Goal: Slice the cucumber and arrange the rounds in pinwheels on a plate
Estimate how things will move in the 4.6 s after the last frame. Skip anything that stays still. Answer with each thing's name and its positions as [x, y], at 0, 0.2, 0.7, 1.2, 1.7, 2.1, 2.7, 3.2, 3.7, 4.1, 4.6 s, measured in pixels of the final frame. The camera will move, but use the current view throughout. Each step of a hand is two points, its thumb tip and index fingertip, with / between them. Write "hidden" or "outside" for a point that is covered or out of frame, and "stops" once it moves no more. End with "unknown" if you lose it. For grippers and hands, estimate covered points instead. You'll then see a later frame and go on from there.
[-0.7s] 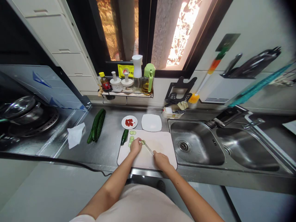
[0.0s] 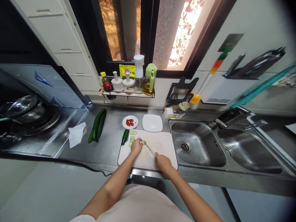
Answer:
cucumber round: [144, 142] [144, 142] [144, 142] [144, 142] [144, 142] [144, 142] [144, 142] [144, 142] [145, 144] [146, 150] [133, 148]
left hand: [141, 143]/[142, 141] [142, 143]/[142, 141] [141, 144]/[142, 141] [141, 143]/[142, 141] [142, 144]/[142, 141] [141, 144]/[142, 141] [142, 144]/[142, 141] [142, 144]/[142, 141] [144, 145]/[143, 143] [145, 150]/[145, 149] [132, 147]/[132, 146]
right hand: [157, 158]/[156, 157] [156, 157]/[155, 155] [159, 155]/[155, 153] [160, 155]/[156, 153] [159, 159]/[159, 158] [156, 157]/[156, 157] [159, 153]/[160, 154] [161, 159]/[161, 161] stops

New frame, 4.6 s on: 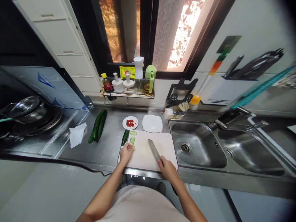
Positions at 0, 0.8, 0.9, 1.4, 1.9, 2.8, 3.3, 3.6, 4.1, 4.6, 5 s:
cucumber round: [135, 133] [135, 133] [135, 133] hidden hidden [144, 144] stops
left hand: [132, 148]/[132, 147] [131, 143]/[131, 142] [132, 140]/[133, 139] [134, 133]/[136, 132] [135, 132]/[135, 131] [141, 142]/[141, 142] stops

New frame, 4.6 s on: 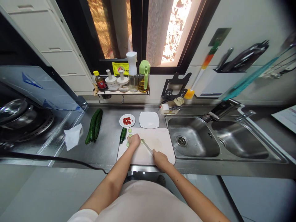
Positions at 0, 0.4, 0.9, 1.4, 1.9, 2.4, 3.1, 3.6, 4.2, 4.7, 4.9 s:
kitchen knife with black handle: [151, 151] [152, 152] [152, 152] [153, 149] [154, 151] [156, 156] [156, 151] stops
cucumber round: [142, 141] [142, 141] [142, 141] [142, 141] [142, 141] [143, 141] [144, 141] [142, 147] [128, 146] [128, 146] hidden
left hand: [140, 138]/[139, 139] [140, 138]/[139, 139] [139, 138]/[139, 139] [139, 138]/[139, 139] [139, 139]/[139, 139] [142, 140]/[140, 138] [141, 140]/[142, 140] [141, 147]/[140, 147] [128, 146]/[127, 146] [127, 145]/[127, 144] [129, 139]/[128, 138]
right hand: [155, 155]/[154, 154] [156, 157]/[154, 155] [156, 156]/[154, 155] [158, 152]/[155, 151] [158, 155]/[156, 153] [161, 160]/[159, 159] [158, 154]/[158, 156] stops

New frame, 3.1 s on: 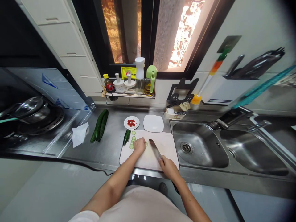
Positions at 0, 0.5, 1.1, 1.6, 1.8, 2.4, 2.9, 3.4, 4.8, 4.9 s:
cucumber round: [147, 144] [145, 150] [131, 148] [130, 148] hidden hidden hidden hidden hidden hidden
cucumber round: [134, 133] [134, 133] [134, 133] [134, 133] [134, 133] [134, 133] [140, 136] [146, 143] stops
left hand: [144, 143]/[144, 143] [144, 150]/[143, 150] [131, 147]/[130, 148] [129, 147]/[129, 145] [132, 141]/[131, 140] [134, 133]/[132, 132] [138, 134]/[140, 134] [147, 142]/[149, 143] [145, 144]/[145, 141] [145, 144]/[145, 141]

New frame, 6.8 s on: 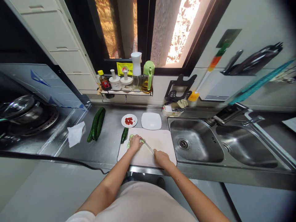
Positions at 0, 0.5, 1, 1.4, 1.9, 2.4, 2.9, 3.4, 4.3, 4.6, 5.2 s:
kitchen knife with black handle: [152, 150] [154, 153] [153, 151] [153, 149] [158, 152] [157, 154] [154, 152] [156, 150] [169, 149] stops
cucumber round: [143, 141] [143, 141] [143, 141] [143, 141] [143, 141] [144, 141] [144, 147] [131, 149] [129, 149] [128, 149] [128, 146]
left hand: [142, 142]/[142, 139] [143, 142]/[142, 140] [142, 142]/[143, 140] [142, 142]/[142, 140] [143, 142]/[143, 139] [143, 141]/[142, 140] [144, 146]/[143, 146] [131, 148]/[130, 148] [127, 148]/[127, 148] [128, 148]/[127, 148] [130, 146]/[131, 145]
right hand: [157, 154]/[155, 153] [158, 157]/[157, 156] [158, 154]/[156, 153] [160, 152]/[156, 151] [162, 156]/[160, 155] [159, 157]/[159, 157] [156, 155]/[156, 156] [159, 155]/[159, 156] [170, 146]/[171, 145] [169, 146]/[169, 146] [169, 148]/[171, 148]

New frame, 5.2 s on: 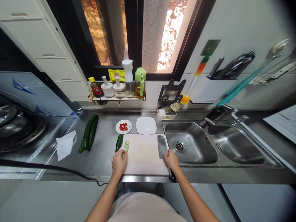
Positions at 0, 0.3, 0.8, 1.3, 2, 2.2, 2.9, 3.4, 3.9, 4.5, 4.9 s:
white square plate: [146, 126] [146, 126] [146, 126] [146, 126] [145, 134] [145, 143] [143, 152] [142, 154] stops
cucumber round: [123, 154] hidden hidden hidden hidden [124, 156] [124, 156] [124, 156] [124, 156] [124, 155] [136, 144]
left hand: [126, 153]/[126, 153] [132, 146]/[132, 144] [137, 134]/[135, 131] [138, 133]/[138, 132] [135, 143]/[135, 143] [133, 153]/[134, 152] [131, 162]/[131, 161] [130, 164]/[131, 164] [123, 158]/[120, 156] [124, 155]/[123, 155] [135, 145]/[134, 144]
right hand: [165, 152]/[167, 152] [165, 152]/[167, 152] [163, 144]/[165, 141] [156, 131]/[157, 131] [156, 142]/[156, 141] [156, 151]/[157, 151] [155, 161]/[155, 160] [155, 163]/[156, 162] [155, 163]/[155, 162] [155, 162]/[156, 161] [149, 147]/[148, 146]

